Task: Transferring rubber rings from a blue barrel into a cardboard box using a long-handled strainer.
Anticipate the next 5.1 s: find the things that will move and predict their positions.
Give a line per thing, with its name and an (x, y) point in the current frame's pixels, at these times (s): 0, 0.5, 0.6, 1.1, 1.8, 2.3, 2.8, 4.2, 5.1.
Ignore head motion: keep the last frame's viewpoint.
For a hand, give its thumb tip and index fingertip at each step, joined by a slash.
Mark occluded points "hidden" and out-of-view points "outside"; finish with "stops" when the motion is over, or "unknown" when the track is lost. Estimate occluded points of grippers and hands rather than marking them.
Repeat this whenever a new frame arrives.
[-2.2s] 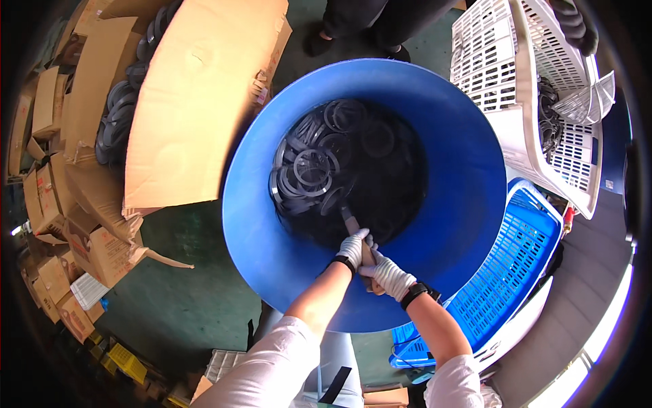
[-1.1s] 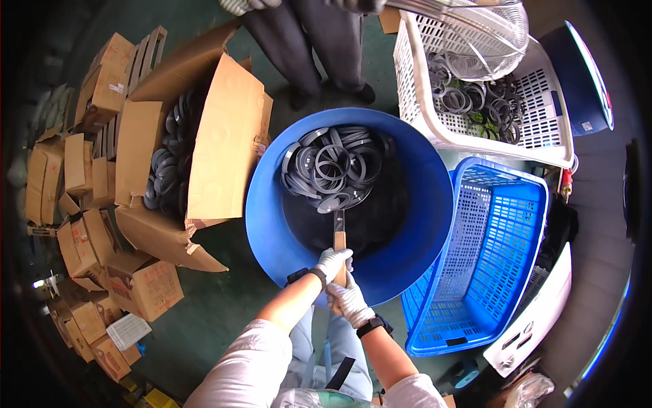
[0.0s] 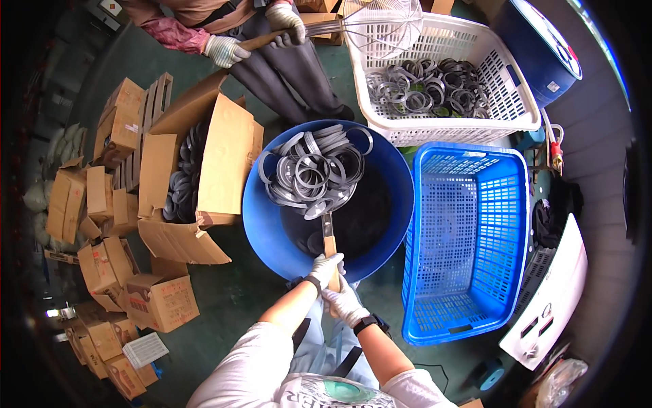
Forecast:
wire strainer with wooden handle: (327, 222) (324, 233) (323, 235) (313, 250) (315, 272) (321, 279) (321, 276) (325, 275) (323, 268)
bunch of dark gray rubber rings: (313, 169) (312, 179) (312, 180) (310, 184) (310, 187) (309, 187) (306, 188) (314, 189) (325, 187)
left hand: (343, 254)/(340, 259) (339, 265)/(336, 269) (339, 267)/(335, 272) (334, 279)/(331, 285) (336, 292)/(332, 299) (342, 293)/(339, 298) (342, 291)/(339, 298) (343, 291)/(339, 298) (339, 287)/(335, 294)
right hand: (323, 291)/(327, 276) (318, 303)/(325, 283) (317, 305)/(324, 285) (307, 325)/(315, 304) (313, 339)/(317, 320) (322, 342)/(324, 328) (324, 339)/(325, 326) (322, 337)/(323, 326) (313, 330)/(315, 317)

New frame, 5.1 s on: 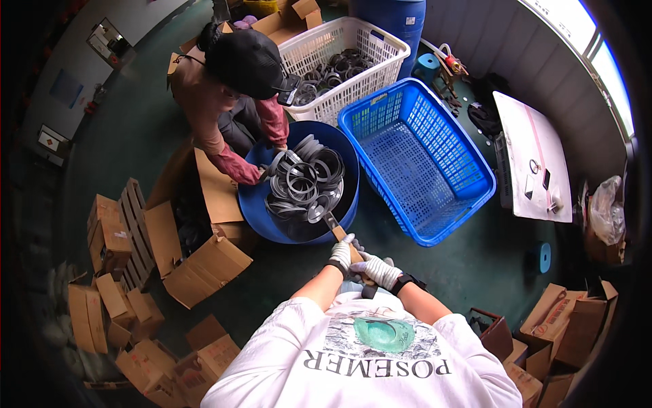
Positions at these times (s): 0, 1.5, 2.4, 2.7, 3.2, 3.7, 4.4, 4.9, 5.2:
wire strainer with wooden handle: (330, 219) (342, 199) (431, 159) (434, 142) (448, 147) (435, 185) (371, 216) (363, 186) (366, 183)
bunch of dark gray rubber rings: (304, 181) (328, 148) (403, 129) (389, 145) stops
left hand: (353, 232)/(354, 241) (365, 221)/(365, 228) (335, 245)/(337, 246) (315, 274)/(319, 276) (334, 252)/(339, 252) (336, 250)/(338, 251) (300, 281)/(303, 281) (315, 299)/(319, 298) (319, 291)/(321, 291)
right hand: (351, 267)/(347, 259) (365, 259)/(359, 246) (425, 189)/(425, 187) (439, 190)/(446, 179) (455, 204)/(457, 190) (472, 251)/(466, 236) (433, 246)/(425, 242) (372, 202)/(373, 199) (363, 205)/(363, 201)

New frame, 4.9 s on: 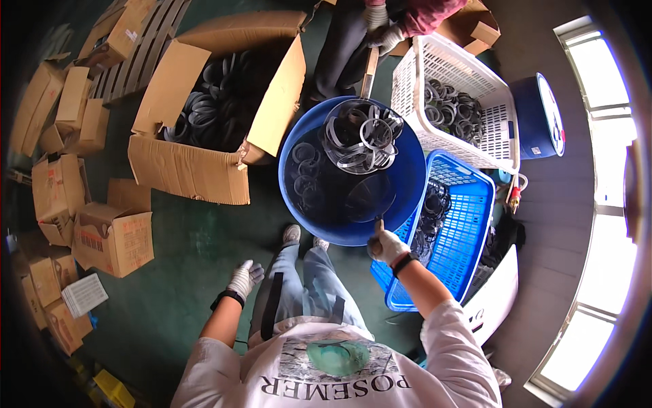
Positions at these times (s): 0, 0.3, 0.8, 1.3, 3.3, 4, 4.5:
wire strainer with wooden handle: (378, 217) (374, 207) (348, 210) (356, 192) (339, 212) (317, 223) (328, 233)
bunch of dark gray rubber rings: (308, 175) (308, 175) (308, 175) (308, 175) (320, 171) (317, 173) (329, 182)
left hand: (250, 260)/(252, 262) (263, 263)/(264, 264) (277, 307)/(278, 304) outside (165, 319)/(157, 321) (331, 255)/(331, 259) (335, 262)/(335, 266)
right hand: (372, 235)/(376, 235) (355, 219)/(359, 217) (350, 234)/(351, 235) (359, 223)/(363, 215) (352, 271)/(350, 257) (316, 291)/(318, 278) (324, 298)/(325, 288)

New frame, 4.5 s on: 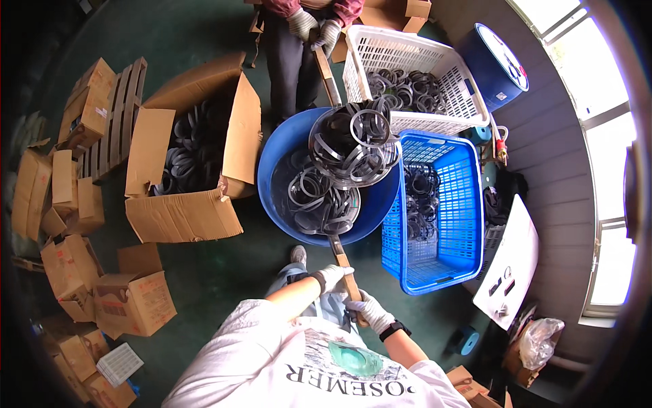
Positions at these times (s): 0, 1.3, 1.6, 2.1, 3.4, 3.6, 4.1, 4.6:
wire strainer with wooden handle: (335, 243) (446, 232) (460, 219) (459, 232) (435, 235) (442, 242) (438, 242) (411, 245)
bunch of dark gray rubber rings: (320, 196) (439, 189) (433, 199) (415, 206) hidden hidden hidden hidden
left hand: (351, 268)/(352, 272) (255, 265)/(261, 265) (264, 264)/(269, 265) (259, 278)/(263, 278) (257, 270)/(261, 270) (261, 266)/(266, 266) (262, 270)/(267, 271) (264, 272)/(267, 272)
right hand: (348, 303)/(347, 294) (438, 296)/(441, 282) (451, 272)/(458, 258) (446, 283)/(450, 271) (432, 312)/(436, 294) (434, 313)/(438, 296) (432, 311)/(436, 295) (422, 304)/(418, 298)

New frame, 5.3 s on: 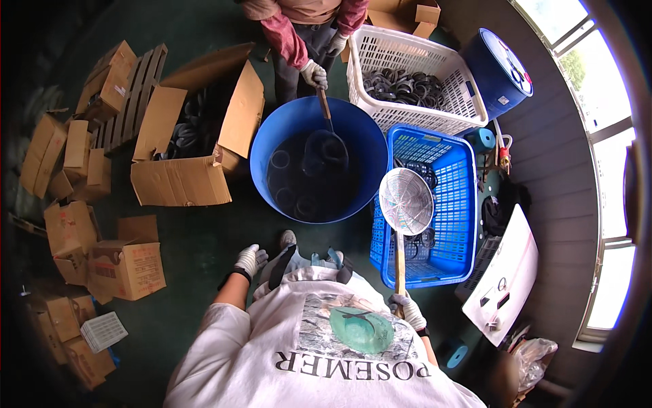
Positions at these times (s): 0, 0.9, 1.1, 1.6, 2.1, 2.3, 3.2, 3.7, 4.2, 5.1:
wire strainer with wooden handle: (399, 240) (399, 240) (398, 241) (397, 240) (399, 240) (399, 240) (424, 252) (435, 235) (408, 239) (404, 230)
left hand: (255, 244)/(259, 246) (256, 247)/(258, 249) (256, 247)/(259, 249) (258, 246)/(260, 248) (259, 246)/(261, 248) (258, 246)/(261, 248) (259, 240)/(264, 244) (250, 252)/(254, 255) (253, 256)/(259, 258) (244, 276)/(253, 278)
right hand: (394, 297)/(396, 291) (393, 296)/(398, 290) (392, 295)/(397, 291) (391, 295)/(395, 291) (392, 295)/(395, 292) (394, 293)/(397, 290) (412, 290)/(422, 279) (410, 267)/(420, 257) (385, 252)/(395, 256) (374, 237)/(374, 242)

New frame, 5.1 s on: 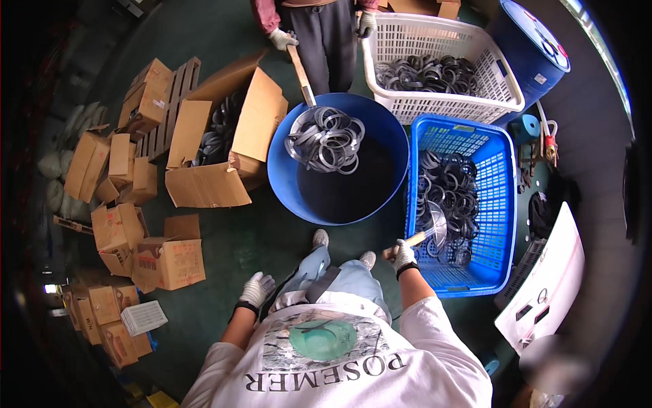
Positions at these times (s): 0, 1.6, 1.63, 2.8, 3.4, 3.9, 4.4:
wire strainer with wooden handle: (428, 233) (422, 248) (423, 248) (427, 258) (434, 275) hidden hidden
left hand: (260, 271)/(270, 273) (266, 263)/(271, 265) (266, 262)/(271, 264) (258, 251)/(263, 251) (206, 246)/(208, 245) (268, 287)/(268, 283) (156, 230)/(157, 229)
right hand: (398, 239)/(399, 244) (386, 261)/(385, 267) (387, 262)/(385, 268) (406, 281)/(411, 283) (374, 260)/(387, 252) (346, 209)/(357, 202) (285, 158)/(300, 140)

